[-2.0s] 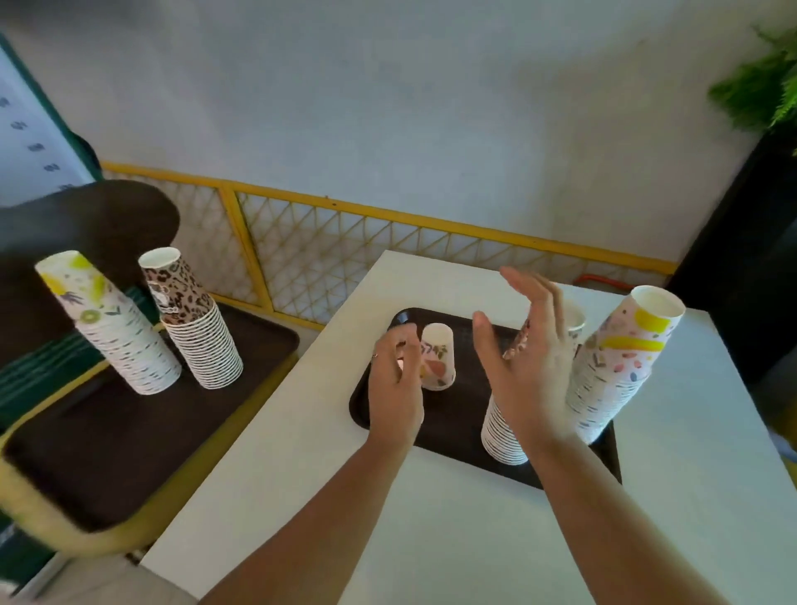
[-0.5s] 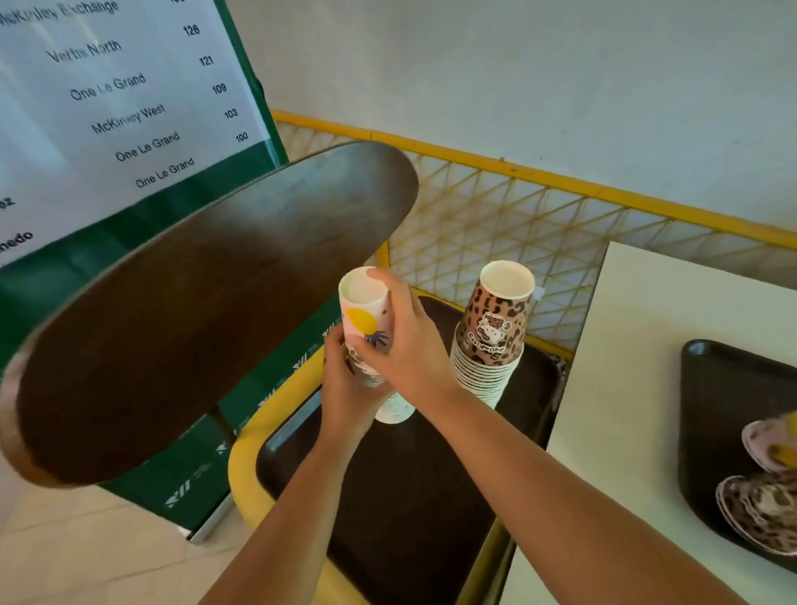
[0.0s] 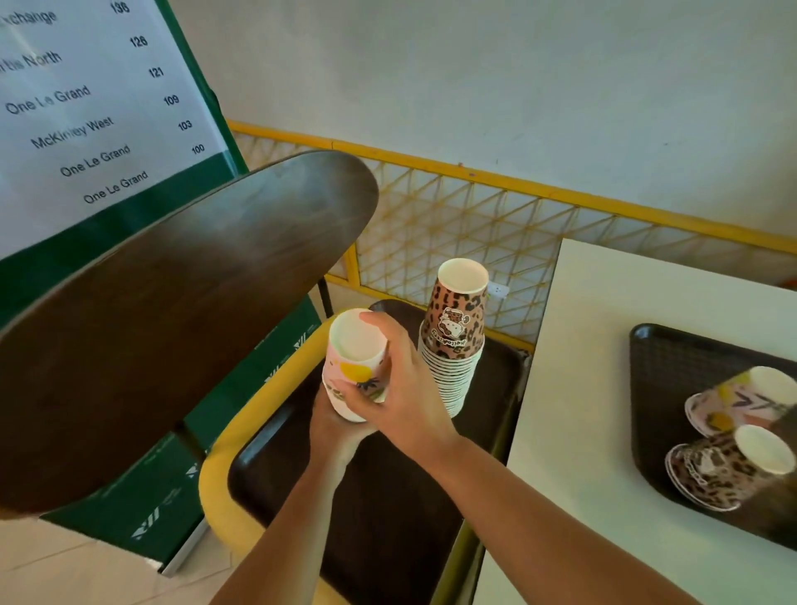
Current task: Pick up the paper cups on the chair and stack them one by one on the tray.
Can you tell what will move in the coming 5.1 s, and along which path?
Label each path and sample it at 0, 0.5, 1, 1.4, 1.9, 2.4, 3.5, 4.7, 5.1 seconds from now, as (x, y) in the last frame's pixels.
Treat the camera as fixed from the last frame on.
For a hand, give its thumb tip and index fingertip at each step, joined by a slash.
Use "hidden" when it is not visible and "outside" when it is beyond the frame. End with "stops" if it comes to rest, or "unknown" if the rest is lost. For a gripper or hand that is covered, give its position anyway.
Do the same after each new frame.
stack of pink fruit-print paper cups: (355, 368) (512, 398) (792, 435) outside (737, 380) (732, 369) (735, 372) (781, 396) (747, 377)
pink fruit-print paper cup: hidden hidden hidden outside outside (788, 399) (788, 399) hidden hidden
left hand: (396, 412)/(351, 362) (506, 499)/(463, 415) (690, 528)/(643, 429) (751, 516)/(682, 415) (718, 476)/(667, 395) (698, 461)/(670, 386) (704, 455)/(670, 377) (758, 457)/(713, 382) (710, 446)/(683, 373)
right hand: (337, 379)/(360, 310) (479, 402)/(561, 287) (784, 378)/outside outside outside outside outside outside outside

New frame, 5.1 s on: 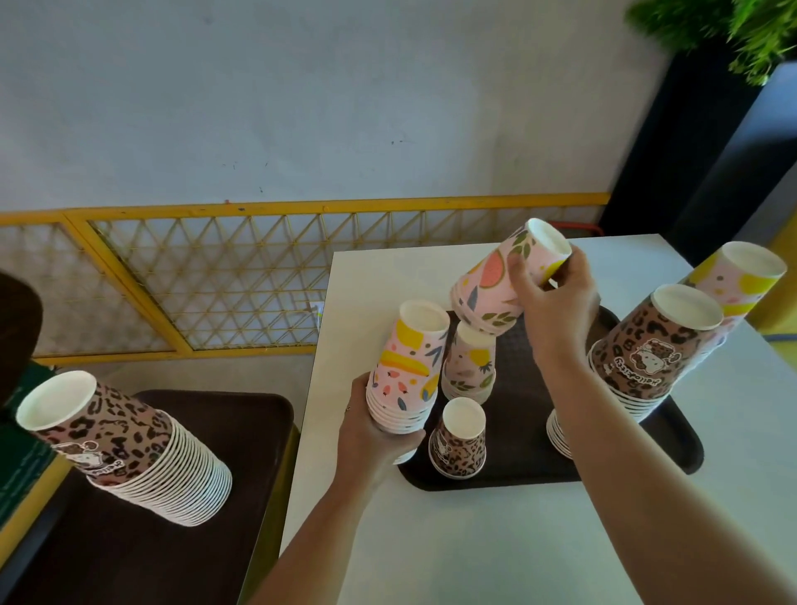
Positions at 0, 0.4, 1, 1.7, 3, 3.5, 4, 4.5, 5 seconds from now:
stack of pink fruit-print paper cups: (406, 377) (410, 369) (410, 389) (410, 366) (412, 363) (406, 358) (405, 382) (406, 364) (406, 361)
pink fruit-print paper cup: (508, 277) (473, 352) (473, 352) (473, 352) hidden hidden hidden hidden hidden
pink fruit-print paper cup: hidden hidden (428, 331) (496, 282) (474, 346) hidden hidden hidden hidden
pink fruit-print paper cup: hidden hidden hidden hidden (506, 253) (471, 339) (471, 339) (471, 339) hidden
pink fruit-print paper cup: hidden hidden hidden hidden hidden hidden (424, 328) (512, 239) (477, 325)
left hand: (427, 436)/(388, 379) (428, 433)/(393, 376) (436, 431)/(398, 370) (435, 423)/(396, 364) (436, 415)/(396, 356) (433, 408)/(391, 352) (437, 410)/(395, 360) (432, 406)/(389, 358) (433, 402)/(388, 355)
right hand: (509, 253)/(535, 246) (470, 302)/(504, 272) (418, 326)/(437, 290) (483, 271)/(520, 244) (499, 244)/(534, 216) (440, 304)/(478, 261) (408, 332)/(435, 311) (498, 238)/(526, 221) (457, 295)/(500, 251)

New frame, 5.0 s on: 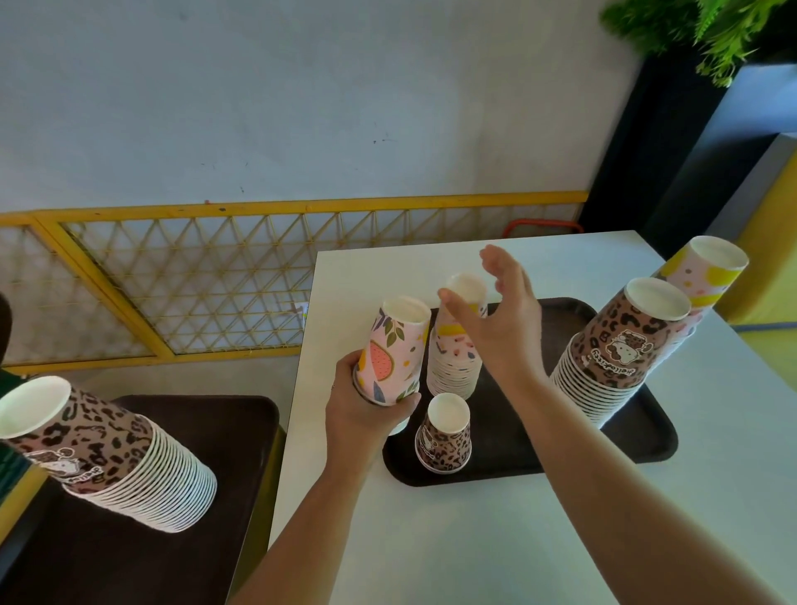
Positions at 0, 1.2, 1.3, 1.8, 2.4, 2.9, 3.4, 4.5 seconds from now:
stack of pink fruit-print paper cups: (391, 358) (401, 354) (400, 354) (403, 352) (410, 387) (400, 352) (417, 309) (465, 294)
pink fruit-print paper cup: hidden (498, 218) (495, 228) (465, 298) (465, 298) (465, 298) hidden hidden
pink fruit-print paper cup: hidden hidden hidden hidden (421, 331) (485, 225) (462, 303) hidden
left hand: (418, 398)/(373, 353) (425, 399)/(383, 350) (426, 398)/(383, 349) (428, 394)/(387, 345) (442, 415)/(395, 339) (431, 402)/(389, 350) (453, 359)/(408, 301) (439, 293)/(460, 290)
right hand: (439, 291)/(480, 248) (483, 210)/(527, 182) (478, 218)/(526, 186) (443, 285)/(492, 241) (406, 330)/(433, 295) (471, 225)/(515, 186) (398, 322)/(439, 241) (440, 292)/(479, 255)

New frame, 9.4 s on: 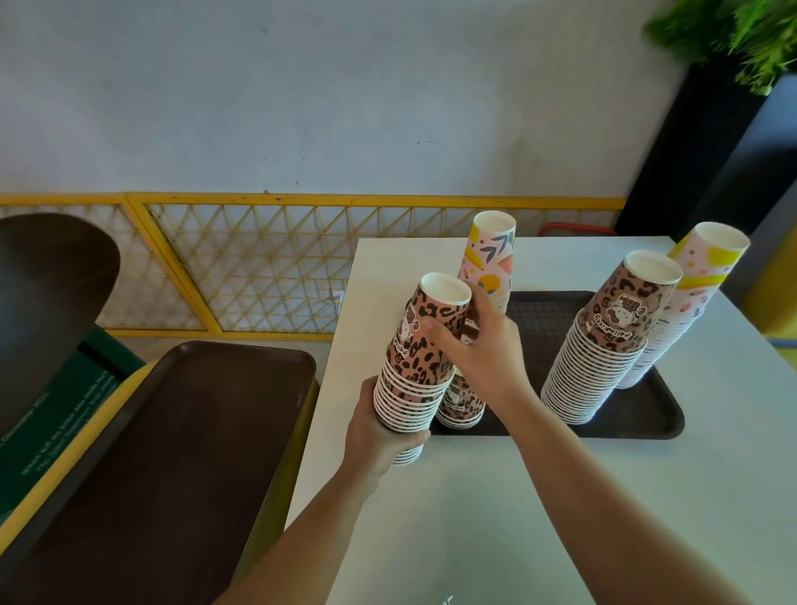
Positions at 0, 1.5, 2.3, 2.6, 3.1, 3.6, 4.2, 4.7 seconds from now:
stack of leopard-print paper cups: (413, 374) (400, 377) (412, 378) (410, 398) (402, 382) (413, 375) (407, 400) (401, 379)
leopard-print paper cup: (430, 327) (487, 327) (463, 391) (463, 391) (463, 391) hidden hidden hidden
leopard-print paper cup: hidden hidden hidden (445, 327) (488, 318) (464, 385) stops
leopard-print paper cup: hidden hidden hidden hidden hidden hidden (454, 320) (484, 316)
right hand: (422, 318)/(443, 282) (490, 306)/(518, 283) (417, 323)/(436, 287) (447, 291)/(468, 263) (483, 298)/(517, 271) (406, 338)/(428, 295) (458, 288)/(474, 264) (472, 298)/(504, 268)

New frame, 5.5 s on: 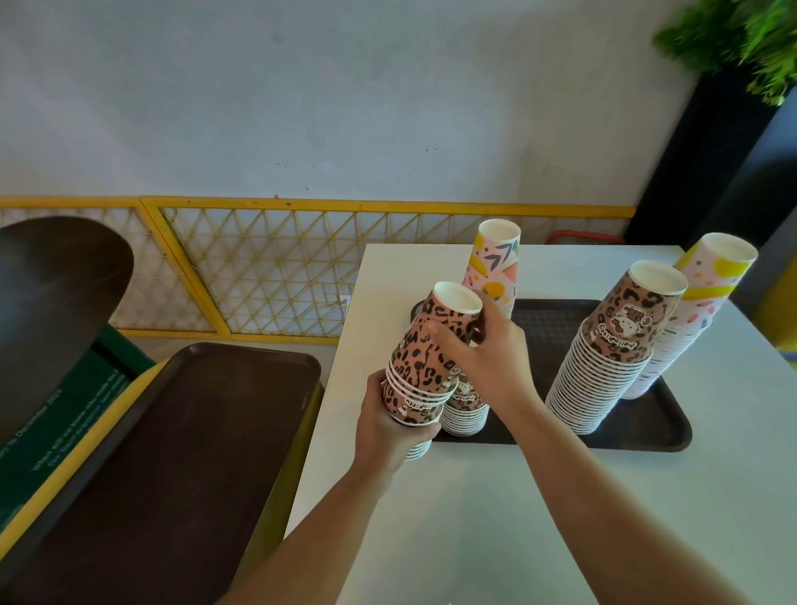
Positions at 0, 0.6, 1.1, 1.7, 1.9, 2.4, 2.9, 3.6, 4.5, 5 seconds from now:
stack of leopard-print paper cups: (412, 405) (409, 388) (412, 382) (423, 375) (424, 396) (418, 382) (415, 370) (426, 398) (409, 365) (420, 364)
leopard-print paper cup: (436, 339) (502, 292) (470, 359) (470, 359) (470, 359) (470, 359) hidden hidden hidden hidden
leopard-print paper cup: hidden hidden hidden hidden (434, 346) (505, 275) (466, 351) hidden hidden hidden
leopard-print paper cup: hidden hidden hidden hidden hidden hidden hidden (438, 330) (473, 332) (473, 332)
left hand: (441, 430)/(404, 374) (436, 429)/(395, 376) (443, 423)/(399, 371) (453, 420)/(408, 368) (454, 422)/(413, 372) (448, 418)/(405, 374) (448, 404)/(402, 362) (462, 418)/(419, 364) (444, 405)/(397, 360) (456, 405)/(413, 350)
right hand: (428, 322)/(452, 289) (500, 270)/(533, 246) (449, 329)/(491, 286) (410, 346)/(433, 302) (423, 334)/(445, 294) (503, 259)/(539, 229) (432, 325)/(476, 274) (431, 318)/(453, 280) (445, 343)/(484, 296) (401, 346)/(429, 296)

